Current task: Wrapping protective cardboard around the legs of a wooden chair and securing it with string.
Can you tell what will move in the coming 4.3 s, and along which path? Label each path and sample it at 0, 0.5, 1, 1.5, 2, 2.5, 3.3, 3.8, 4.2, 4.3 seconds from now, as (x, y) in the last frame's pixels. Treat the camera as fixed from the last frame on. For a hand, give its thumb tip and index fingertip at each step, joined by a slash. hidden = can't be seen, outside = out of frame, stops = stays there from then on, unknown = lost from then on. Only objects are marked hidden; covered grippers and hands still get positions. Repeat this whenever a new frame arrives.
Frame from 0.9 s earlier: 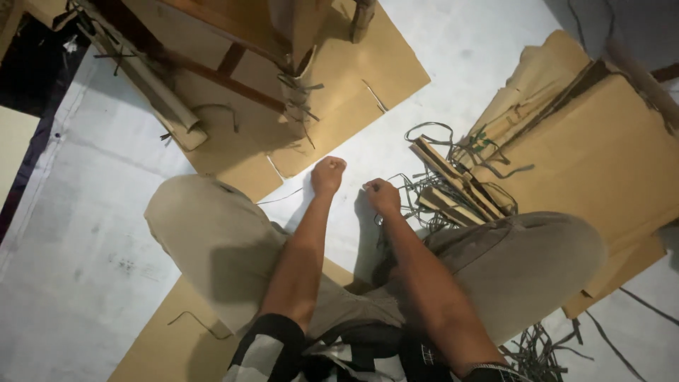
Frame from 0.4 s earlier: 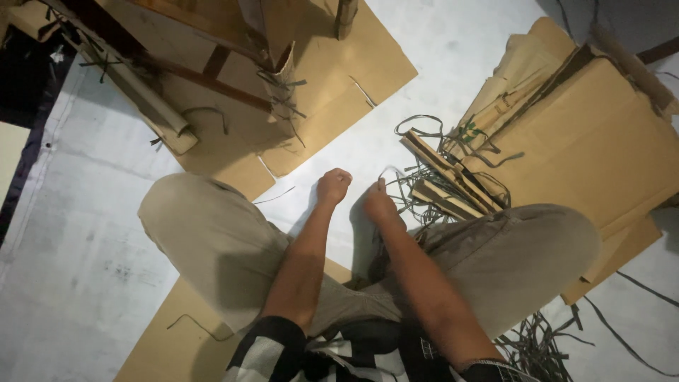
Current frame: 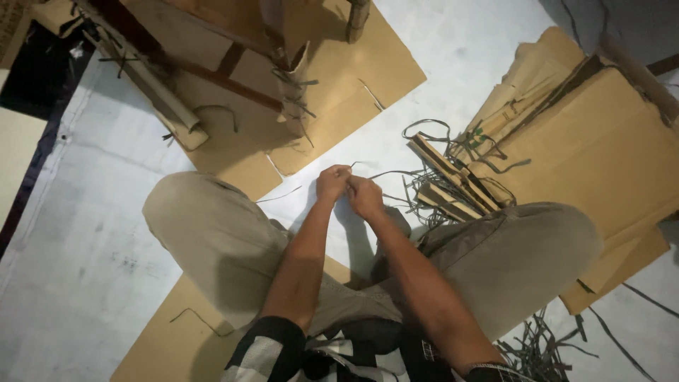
piece of dark string: (382, 174) (343, 175) (338, 183) (322, 177) (349, 154) (329, 120) (302, 133) (306, 137) (305, 145) (304, 147)
left hand: (350, 171)/(350, 167) (318, 168)/(315, 166) (280, 166)/(276, 168) (323, 170)/(321, 171) (300, 163)/(298, 160) (275, 138)/(271, 130) (266, 136)/(274, 143) (284, 150)/(284, 152) (297, 153)/(297, 151) (300, 155)/(299, 152)
right hand: (350, 189)/(347, 186) (351, 178)/(351, 179) (367, 177)/(368, 178) (326, 181)/(324, 180) (355, 166)/(354, 170) (332, 129)/(334, 130) (309, 132)/(309, 129) (316, 143)/(316, 144) (309, 159)/(308, 162) (309, 163)/(308, 167)

